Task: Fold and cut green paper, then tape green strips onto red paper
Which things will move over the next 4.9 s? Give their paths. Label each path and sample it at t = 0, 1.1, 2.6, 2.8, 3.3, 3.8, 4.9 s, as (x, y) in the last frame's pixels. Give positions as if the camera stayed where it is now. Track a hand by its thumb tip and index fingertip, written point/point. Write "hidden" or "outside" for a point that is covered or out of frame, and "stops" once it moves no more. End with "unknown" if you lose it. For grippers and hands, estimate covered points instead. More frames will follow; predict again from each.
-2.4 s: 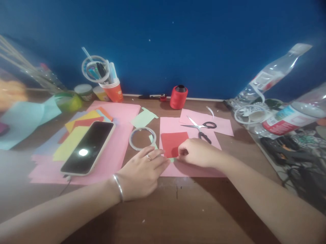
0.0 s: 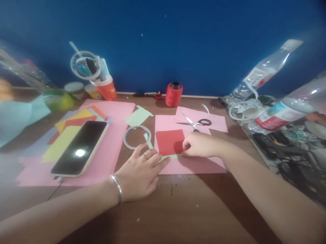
left hand: (158, 176)/(170, 160) (166, 174)/(175, 157) (169, 173)/(178, 157) stops
right hand: (187, 154)/(192, 157) (187, 154)/(192, 157) (189, 153)/(194, 154) (187, 153)/(195, 154) (193, 153)/(202, 152) (193, 153)/(199, 155) (192, 154)/(201, 152)

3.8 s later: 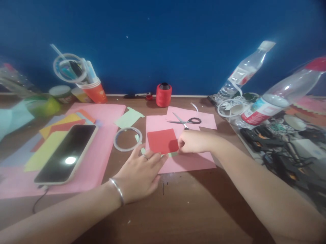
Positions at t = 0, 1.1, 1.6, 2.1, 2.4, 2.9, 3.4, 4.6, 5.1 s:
light green paper strip: (170, 155) (170, 155) (169, 155) (163, 157) (164, 156) (163, 164) stops
light green paper strip: (142, 148) (142, 148) (142, 148) (142, 148) (142, 148) (142, 148) (142, 148) (157, 134) (143, 172)
black-handled scissors: (184, 123) (184, 123) (184, 123) (184, 123) (184, 123) (184, 123) (184, 125) (188, 133) (188, 133)
left hand: (159, 173)/(169, 156) (159, 174)/(168, 156) (158, 174)/(167, 157) (151, 169)/(160, 160) (148, 169)/(154, 164) (131, 147)/(142, 144) (137, 149)/(132, 146) (134, 141)/(136, 139) (143, 155)/(149, 159)
right hand: (183, 151)/(189, 153) (183, 152)/(191, 150) (180, 154)/(189, 151) (165, 152)/(183, 151) (176, 155)/(188, 145) (185, 134)/(198, 139) (190, 136)/(193, 137) (175, 126)/(176, 130) (154, 152)/(154, 153)

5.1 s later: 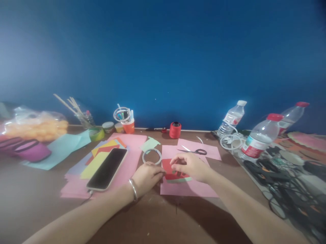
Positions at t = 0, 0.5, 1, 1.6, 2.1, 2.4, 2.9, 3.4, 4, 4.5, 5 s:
light green paper strip: (171, 169) (169, 166) (172, 166) (180, 168) stops
white tape roll: (152, 157) (152, 157) (153, 157) (157, 153) (170, 166) (165, 163) (163, 165) (158, 163) stops
right hand: (172, 167)/(171, 169) (176, 164)/(177, 165) (178, 169)/(181, 171) (179, 160)/(179, 153) (166, 170)/(169, 173) (176, 168)/(172, 172) (176, 157)/(172, 154) (169, 166)/(168, 167) (170, 169)/(169, 166) (168, 168)/(169, 164) (169, 170)/(172, 168)

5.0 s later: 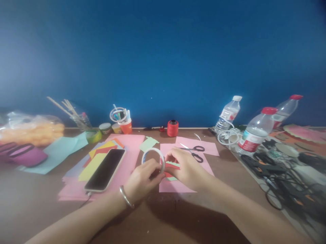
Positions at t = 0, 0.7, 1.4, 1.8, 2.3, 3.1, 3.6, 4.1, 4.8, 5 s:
white tape roll: (153, 161) (153, 162) (154, 163) (169, 180) (157, 166) (151, 152) (140, 130) (159, 149) (170, 167) (167, 160)
left hand: (162, 172)/(159, 175) (162, 173)/(160, 175) (163, 172)/(161, 174) (163, 172)/(166, 180) (156, 161)/(153, 169) (149, 153)/(145, 156) (148, 138)/(143, 139) (163, 147)/(163, 143) (170, 154)/(173, 151) (167, 150)/(169, 144)
right hand: (166, 168)/(169, 165) (169, 164)/(168, 164) (171, 163)/(168, 165) (183, 149)/(183, 151) (197, 135)/(197, 136) (185, 141)/(187, 143) (186, 141)/(183, 141) (196, 135)/(195, 137) (194, 137)/(191, 135) (194, 151)/(196, 151)

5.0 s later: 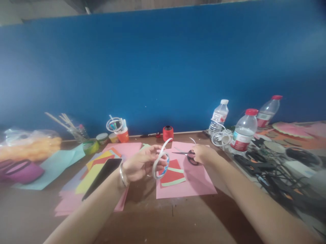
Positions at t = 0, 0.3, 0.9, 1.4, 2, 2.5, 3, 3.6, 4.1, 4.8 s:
light green paper strip: (174, 169) (174, 169) (174, 169) (174, 169) (174, 169) (174, 169) (174, 169) (174, 169) (174, 169) (180, 172)
white tape roll: (161, 166) (160, 163) (156, 158) (155, 164) (155, 164) (155, 164) (154, 162) (158, 157) (141, 155) (145, 156)
black-handled scissors: (187, 154) (188, 154) (193, 150) (184, 160) (181, 159) (180, 159) (188, 155) (192, 153) stops
short white tape piece: hidden hidden hidden hidden hidden hidden (157, 136) (174, 142) (188, 128) (185, 130)
left hand: (160, 156)/(162, 150) (160, 154)/(163, 145) (157, 151)/(159, 140) (161, 156)/(163, 144) (161, 157)/(164, 144) (161, 157)/(163, 142) (159, 157)/(158, 137) (163, 165)/(174, 153) (147, 165)/(155, 160) (180, 172)/(182, 171)
right hand: (189, 155)/(191, 155) (192, 155)/(192, 153) (190, 157)/(193, 155) (184, 170)/(196, 167) (182, 170)/(195, 167) (181, 173)/(194, 167) (190, 165)/(198, 161) (176, 141)/(173, 145) (187, 135)/(187, 137) (186, 136)/(188, 140)

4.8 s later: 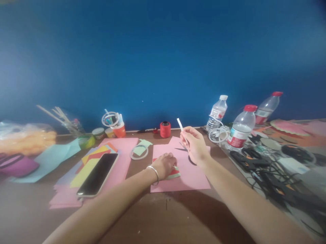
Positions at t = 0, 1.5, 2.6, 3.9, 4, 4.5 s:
light green paper strip: (176, 168) (155, 143) (160, 150) (158, 146) (156, 143) (159, 143)
short white tape piece: (181, 126) (160, 141) (164, 151) hidden hidden hidden
left hand: (175, 168)/(177, 167) (153, 136)/(160, 127) (158, 139)/(157, 141) (160, 141)/(158, 140) (162, 142)/(160, 141) (165, 145)/(166, 140)
right hand: (182, 132)/(184, 136) (167, 148)/(169, 151) (165, 149)/(160, 146) (172, 145)/(175, 147) (163, 153)/(166, 155) (165, 146)/(166, 150)

